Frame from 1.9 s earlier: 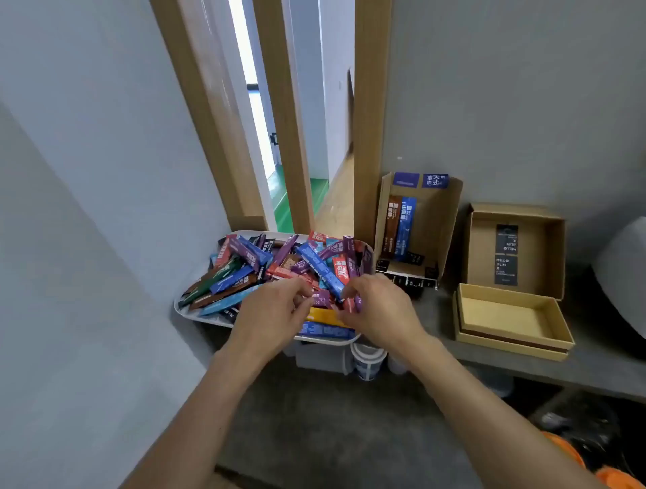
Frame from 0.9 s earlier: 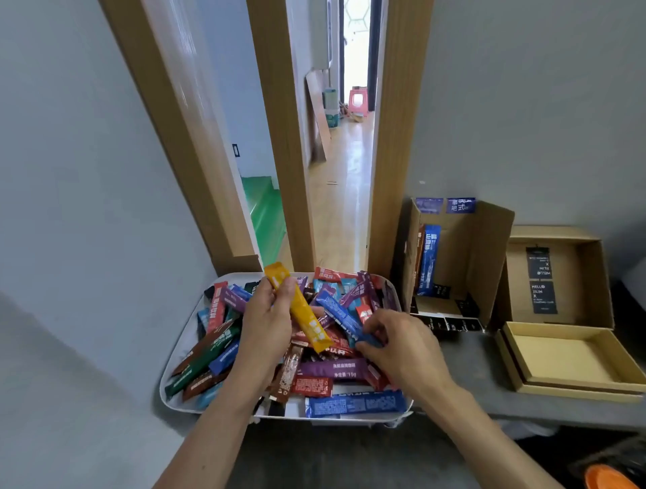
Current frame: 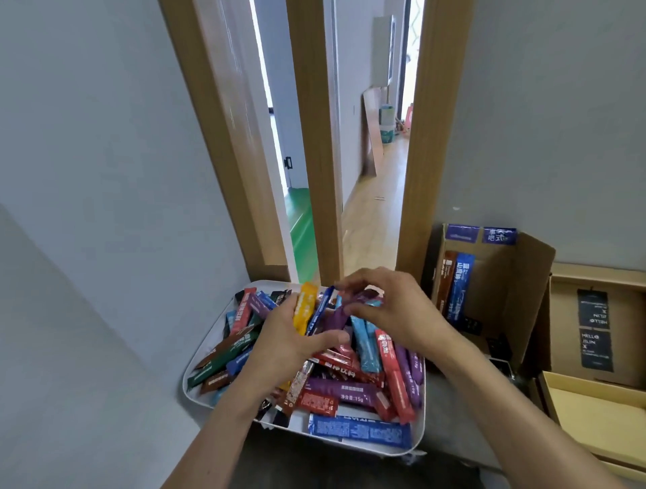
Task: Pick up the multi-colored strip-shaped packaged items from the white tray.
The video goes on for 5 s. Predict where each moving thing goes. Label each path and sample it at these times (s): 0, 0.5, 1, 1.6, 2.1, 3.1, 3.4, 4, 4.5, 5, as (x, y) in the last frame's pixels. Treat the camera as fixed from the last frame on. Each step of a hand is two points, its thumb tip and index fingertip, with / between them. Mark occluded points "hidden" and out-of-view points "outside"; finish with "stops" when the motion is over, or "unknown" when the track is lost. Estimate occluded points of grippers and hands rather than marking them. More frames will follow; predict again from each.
yellow sachet: (304, 311) (331, 334) (317, 328) (284, 321) (293, 317) (259, 278) (247, 273) (253, 365) (272, 363) (248, 288)
dark blue sachet: (320, 310) (339, 351) (324, 346) (294, 331) (305, 326) (270, 283) (256, 274) hidden hidden hidden
purple sachet: (338, 315) (363, 354) (351, 351) (327, 322) (328, 323) hidden hidden hidden hidden hidden
brown sachet: (298, 385) (298, 385) (298, 385) (302, 372) (296, 381) (266, 327) (259, 322) (271, 339) (283, 331) (269, 338)
dark blue sachet: hidden hidden hidden hidden hidden (255, 354) (263, 345) (290, 325) (302, 331) (285, 298)
light blue sachet: hidden (373, 317) (373, 317) (363, 346) (371, 324) (353, 260) (342, 276) (348, 327) (385, 280) (359, 302)
red sachet: hidden hidden (384, 346) (379, 313) (374, 287) (362, 255) (354, 270) (355, 319) (397, 277) (367, 296)
red sachet: (395, 375) (395, 375) (395, 375) (395, 375) (395, 375) (395, 375) (395, 375) (367, 388) (372, 333) (361, 319)
left hand: (349, 330)/(328, 299) (342, 362)/(328, 335) (329, 353)/(323, 319) (315, 337)/(295, 343) (317, 343)/(306, 344) (288, 303)/(251, 295) (274, 298)/(256, 297) (290, 317)/(305, 310) (303, 309)/(318, 308) (296, 325)/(284, 300)
right hand: (347, 308)/(338, 288) (356, 335)/(389, 316) (378, 358)/(393, 347) (357, 307)/(377, 303) (366, 298)/(372, 323) (334, 280)/(357, 269) (328, 310)/(348, 294) (352, 366)/(362, 346) (365, 306)/(379, 303) (360, 331)/(379, 314)

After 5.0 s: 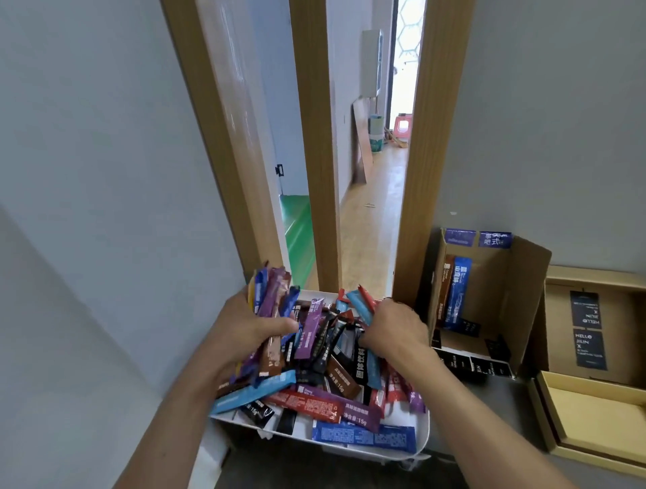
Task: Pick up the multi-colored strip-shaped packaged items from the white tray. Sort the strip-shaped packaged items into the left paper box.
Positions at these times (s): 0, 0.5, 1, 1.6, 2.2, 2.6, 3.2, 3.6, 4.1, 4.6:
yellow sachet: (251, 292) (280, 348) (299, 352) (368, 331) (373, 327) (392, 279) (397, 278) (381, 257) (397, 279) (365, 262)
brown sachet: (273, 343) (295, 325) (320, 306) (390, 288) (395, 284) (418, 317) (418, 321) (412, 296) (417, 325) (394, 298)
dark blue sachet: (289, 302) hidden hidden (400, 258) (403, 255) hidden hidden hidden hidden hidden
light blue sachet: (253, 392) (297, 358) (347, 319) (415, 306) (418, 302) (433, 320) (438, 305) (426, 288) (429, 338) (406, 305)
light blue sachet: (359, 307) (365, 273) (422, 285) (478, 265) (523, 277) (524, 277) (525, 281) (520, 289) (550, 299) (463, 273)
red sachet: (368, 299) (376, 266) (437, 282) (494, 262) (540, 282) (548, 265) (541, 283) (537, 286) (572, 295) (474, 272)
red sachet: (366, 322) (356, 309) (409, 312) (450, 305) (485, 298) (488, 285) (483, 290) (494, 286) (504, 296) (452, 286)
light blue sachet: (372, 368) (344, 317) (412, 314) (499, 286) (547, 268) stops
purple sachet: hidden hidden (416, 365) (459, 329) (494, 300) (491, 293) (499, 312) (506, 298) (515, 322) (510, 308)
purple sachet: (270, 297) (285, 284) (303, 269) (373, 255) (378, 253) (411, 276) (417, 283) (402, 256) (415, 287) (383, 263)
left hand: (300, 329)/(287, 304) (289, 393)/(285, 334) (347, 294)/(338, 284) (411, 280)/(407, 273) (415, 277)/(409, 268) (456, 309)/(436, 293) (452, 321)/(430, 297) (446, 281)/(425, 265) (447, 326)/(428, 304) (418, 290)/(399, 277)
right hand: (362, 335)/(380, 318) (340, 308)/(353, 292) (375, 330)/(393, 296) (461, 286)/(487, 268) (472, 284)/(491, 275) (486, 271)/(479, 266) (477, 285)/(478, 280) (480, 310)/(494, 292) (489, 297)/(495, 291) (443, 292)/(457, 278)

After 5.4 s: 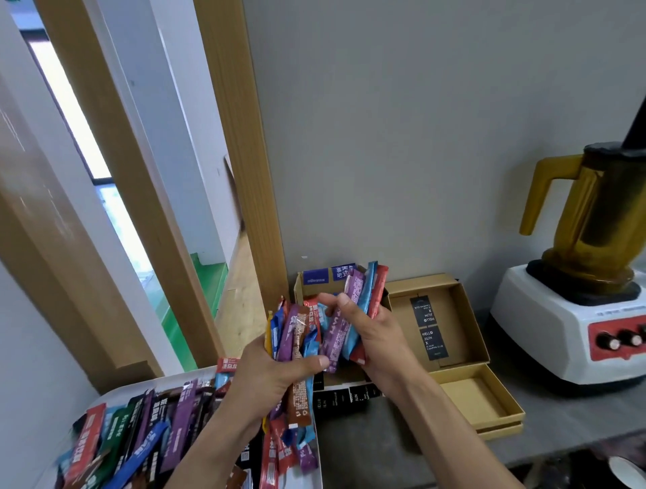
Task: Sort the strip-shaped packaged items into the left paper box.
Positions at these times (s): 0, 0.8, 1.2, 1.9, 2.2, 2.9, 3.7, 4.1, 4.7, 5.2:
yellow sachet: (268, 338) (224, 327) (220, 327) (228, 338) (226, 345) (242, 334) (229, 341) (234, 344) (225, 343) (227, 340)
brown sachet: (299, 368) (257, 311) (261, 326) (266, 349) (262, 357) (279, 351) (267, 355) (272, 360) (263, 354) (265, 351)
light blue sachet: (311, 358) hidden hidden (285, 364) (281, 369) (295, 364) (284, 367) (289, 370) (281, 369) (283, 366)
light blue sachet: (361, 308) (340, 319) (330, 338) hidden hidden (336, 324) (337, 318) stops
red sachet: (374, 302) (356, 312) (346, 325) (333, 304) (336, 303) (357, 300) (337, 325) (324, 342) (350, 329) (336, 325)
purple sachet: (343, 319) (325, 354) (313, 356) hidden hidden hidden (355, 302) stops
purple sachet: (288, 335) (248, 316) (247, 318) (244, 327) (242, 330) (260, 324) (247, 327) (252, 328) (242, 329) (244, 326)
left hand: (329, 362)/(310, 338) (284, 325)/(272, 314) (277, 323)/(265, 317) (285, 339)/(270, 329) (283, 344)/(266, 333) (300, 340)/(284, 325) (289, 342)/(270, 330) (293, 345)/(274, 331) (284, 342)/(265, 330) (286, 340)/(269, 328)
right hand: (340, 301)/(328, 299) (321, 343)/(319, 340) (313, 372)/(318, 353) (327, 332)/(343, 312) (326, 324)/(346, 309) (338, 302)/(321, 318) (333, 343)/(339, 336) (337, 359)/(339, 347) (334, 332)/(341, 321) (337, 313)/(327, 315)

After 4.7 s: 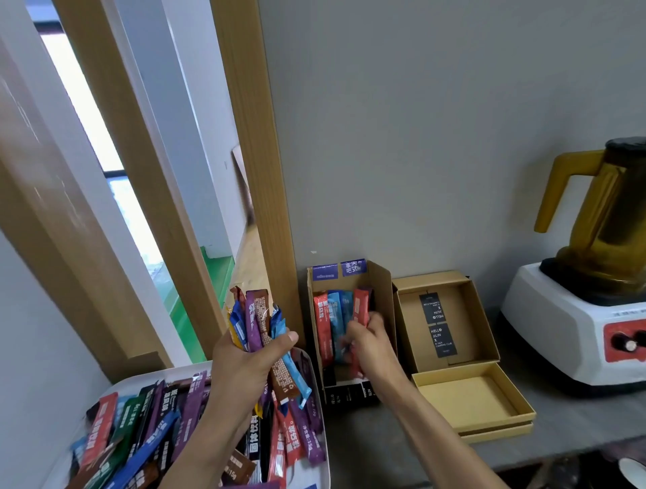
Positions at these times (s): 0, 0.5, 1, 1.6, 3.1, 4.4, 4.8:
yellow sachet: (235, 337) (237, 334) (236, 337) (240, 334) (239, 333) (250, 321) (246, 324)
brown sachet: (273, 348) (275, 345) (274, 348) (278, 345) (274, 343) (287, 331) (281, 336)
dark blue sachet: hidden hidden hidden hidden (278, 312) (293, 306) (292, 316)
light blue sachet: (291, 363) (296, 358) (292, 368) (307, 370) (291, 372) (343, 330) (340, 317)
red sachet: (359, 325) (346, 321) (339, 310) (359, 303) stops
purple sachet: (252, 323) (254, 320) (252, 322) (257, 319) (252, 317) (265, 308) (262, 313)
left hand: (294, 337)/(275, 324) (296, 334)/(279, 323) (294, 336)/(277, 325) (301, 332)/(283, 322) (292, 322)/(282, 318) (301, 316)/(290, 313) (299, 321)/(286, 315)
right hand: (343, 327)/(350, 317) (347, 308)/(337, 311) (339, 329)/(356, 295) (349, 337)/(360, 309) (339, 341)/(343, 326) (342, 343)/(352, 322) (338, 352)/(342, 327)

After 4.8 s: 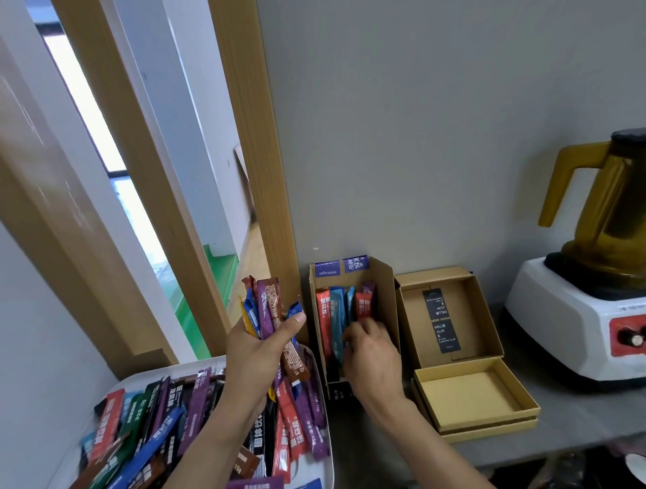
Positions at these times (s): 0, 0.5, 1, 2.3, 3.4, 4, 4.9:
yellow sachet: (248, 321) (249, 321) (251, 306) (258, 303) (260, 302) (266, 298) (263, 314)
dark blue sachet: hidden hidden (257, 302) (264, 298) (265, 293) (276, 296) hidden
purple sachet: hidden hidden hidden hidden (293, 286) (296, 289) (278, 304)
brown sachet: (284, 333) (285, 331) (288, 320) (294, 311) (332, 319) (326, 328) (357, 306)
dark blue sachet: (295, 313) (313, 340) (322, 326) (358, 312) (371, 304) stops
purple sachet: (264, 310) (262, 307) (270, 299) (281, 293) (281, 292) (294, 304) (314, 323)
dark red sachet: hidden hidden (254, 272) (260, 268) hidden (276, 267) hidden
left hand: (302, 318)/(288, 311) (301, 314)/(291, 311) (306, 300)/(296, 290) (309, 301)/(295, 297) (311, 300)/(301, 297) (320, 303)/(300, 291) (307, 306)/(300, 307)
right hand: (341, 348)/(344, 324) (335, 331)/(336, 326) (336, 349)/(340, 334) (346, 347)/(361, 324) (336, 355)/(343, 350) (329, 356)/(345, 354) (340, 326)/(336, 328)

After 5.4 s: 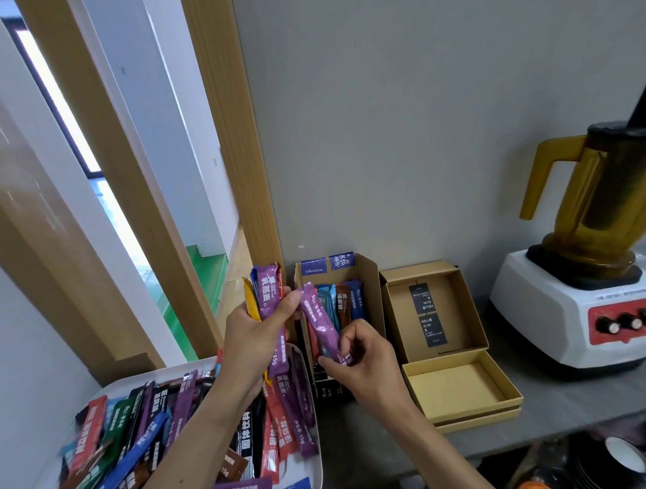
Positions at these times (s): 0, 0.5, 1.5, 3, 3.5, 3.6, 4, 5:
yellow sachet: (251, 302) (247, 299) (252, 307) (240, 308) (263, 302) (258, 301) (256, 302) (271, 379)
dark blue sachet: hidden (252, 283) (255, 287) (245, 295) (273, 295) (268, 296) (267, 297) (275, 347)
purple sachet: (270, 302) (266, 296) (273, 332) (271, 339) (298, 334) (307, 330) (315, 332) (358, 303)
dark red sachet: hidden (275, 281) (288, 325) (338, 313) stops
left hand: (294, 294)/(288, 292) (289, 291)/(279, 286) (285, 297)/(287, 296) (260, 295)/(268, 304) (302, 292)/(299, 290) (300, 292)/(297, 288) (289, 288)/(293, 296) (259, 289)/(274, 302)
right hand: (321, 358)/(344, 355) (314, 359)/(333, 344) (305, 347)/(314, 343) (335, 347)/(345, 324) (302, 365)/(315, 353) (313, 360)/(319, 345) (310, 367)/(331, 356) (344, 346)/(357, 322)

